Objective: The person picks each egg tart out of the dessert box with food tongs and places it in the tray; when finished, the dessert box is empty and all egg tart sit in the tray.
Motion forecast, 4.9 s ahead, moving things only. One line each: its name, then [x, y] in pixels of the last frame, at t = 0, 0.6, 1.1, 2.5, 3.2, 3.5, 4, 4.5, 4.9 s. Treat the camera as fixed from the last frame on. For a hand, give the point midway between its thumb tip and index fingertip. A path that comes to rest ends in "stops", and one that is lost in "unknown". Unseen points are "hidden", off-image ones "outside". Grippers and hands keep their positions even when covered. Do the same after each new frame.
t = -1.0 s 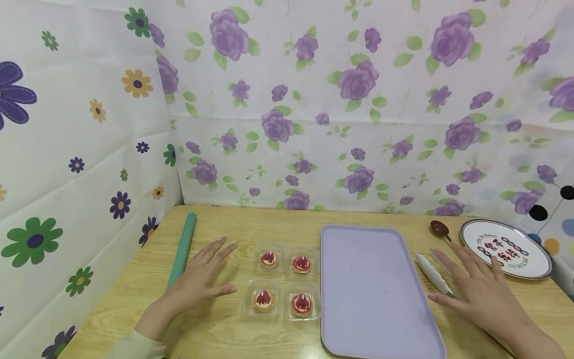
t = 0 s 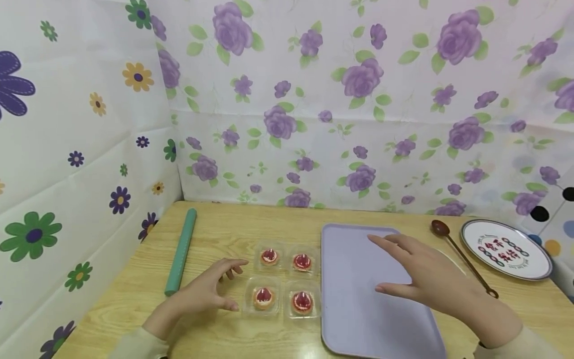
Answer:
clear plastic dessert box lid: [263, 296] [263, 296] [263, 296] [263, 296] [262, 295] [261, 295] [262, 292] [264, 287] [270, 278]
left hand: [243, 280] [246, 290] [247, 294] [251, 297] [251, 296] [251, 296] [251, 293] stops
right hand: [367, 259] [314, 265] [282, 275] [248, 294] [249, 290] [250, 288] [246, 288] [256, 282] [267, 277]

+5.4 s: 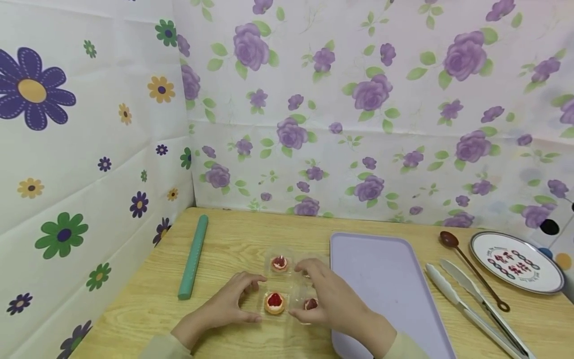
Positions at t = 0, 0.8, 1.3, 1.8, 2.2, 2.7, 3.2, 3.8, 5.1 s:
clear plastic dessert box lid: [285, 286] [287, 305] [284, 314] [282, 326] [273, 338] [264, 342] [256, 342] [254, 341] [251, 347]
left hand: [263, 295] [277, 299] [282, 307] [276, 322] [267, 332] [258, 336] [251, 336] [249, 335] [275, 295]
right hand: [288, 286] [293, 298] [295, 304] [290, 322] [282, 334] [270, 339] [266, 339] [264, 340] [290, 303]

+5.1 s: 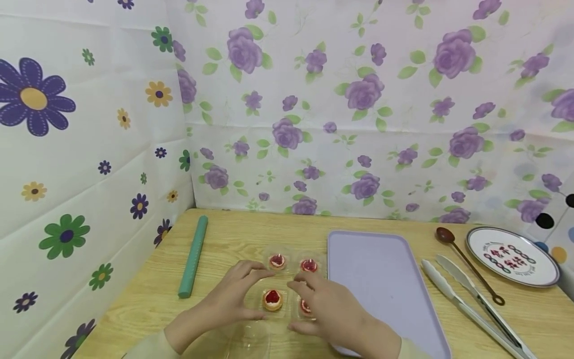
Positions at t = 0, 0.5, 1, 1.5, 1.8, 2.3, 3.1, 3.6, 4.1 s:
left hand: [271, 292] [286, 289] [292, 293] [294, 298] [295, 298] [296, 297] [292, 289] [299, 299] [304, 309]
right hand: [285, 299] [299, 292] [298, 295] [296, 296] [295, 295] [294, 294] [311, 280] [316, 289] [319, 302]

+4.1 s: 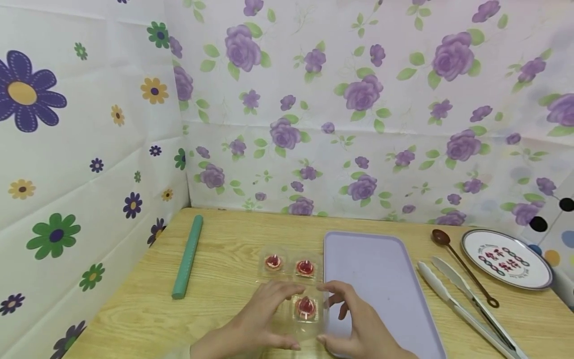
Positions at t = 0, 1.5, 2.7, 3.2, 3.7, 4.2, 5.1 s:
clear plastic dessert box lid: [309, 317] [299, 341] [297, 350] [299, 342] stops
left hand: [300, 311] [290, 337] [292, 343] [282, 327] [266, 284] [254, 258] [261, 257]
right hand: [315, 305] [307, 338] [308, 345] [311, 338] [309, 321] [302, 287] [273, 252]

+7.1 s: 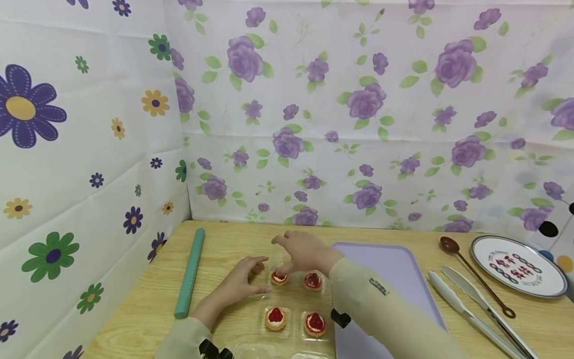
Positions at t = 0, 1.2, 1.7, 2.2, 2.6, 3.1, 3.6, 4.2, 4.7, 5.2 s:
clear plastic dessert box lid: [281, 258] [305, 247] [300, 253] [293, 248] [285, 247] stops
right hand: [272, 255] [300, 239] [302, 245] [292, 239] [287, 239] [287, 240] [285, 243] stops

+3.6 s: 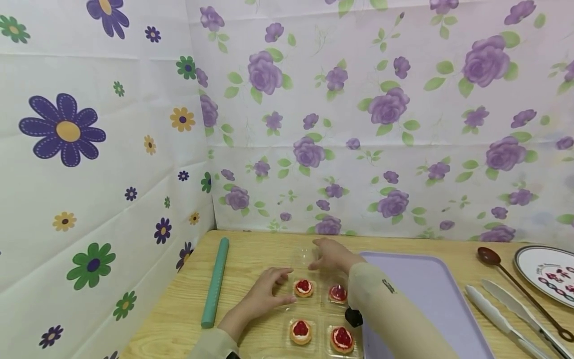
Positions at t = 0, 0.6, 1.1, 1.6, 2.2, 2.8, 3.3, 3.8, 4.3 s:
right hand: [307, 252] [306, 253] [308, 253] [308, 254] [310, 256] [309, 256] [312, 253] [315, 255] [321, 269]

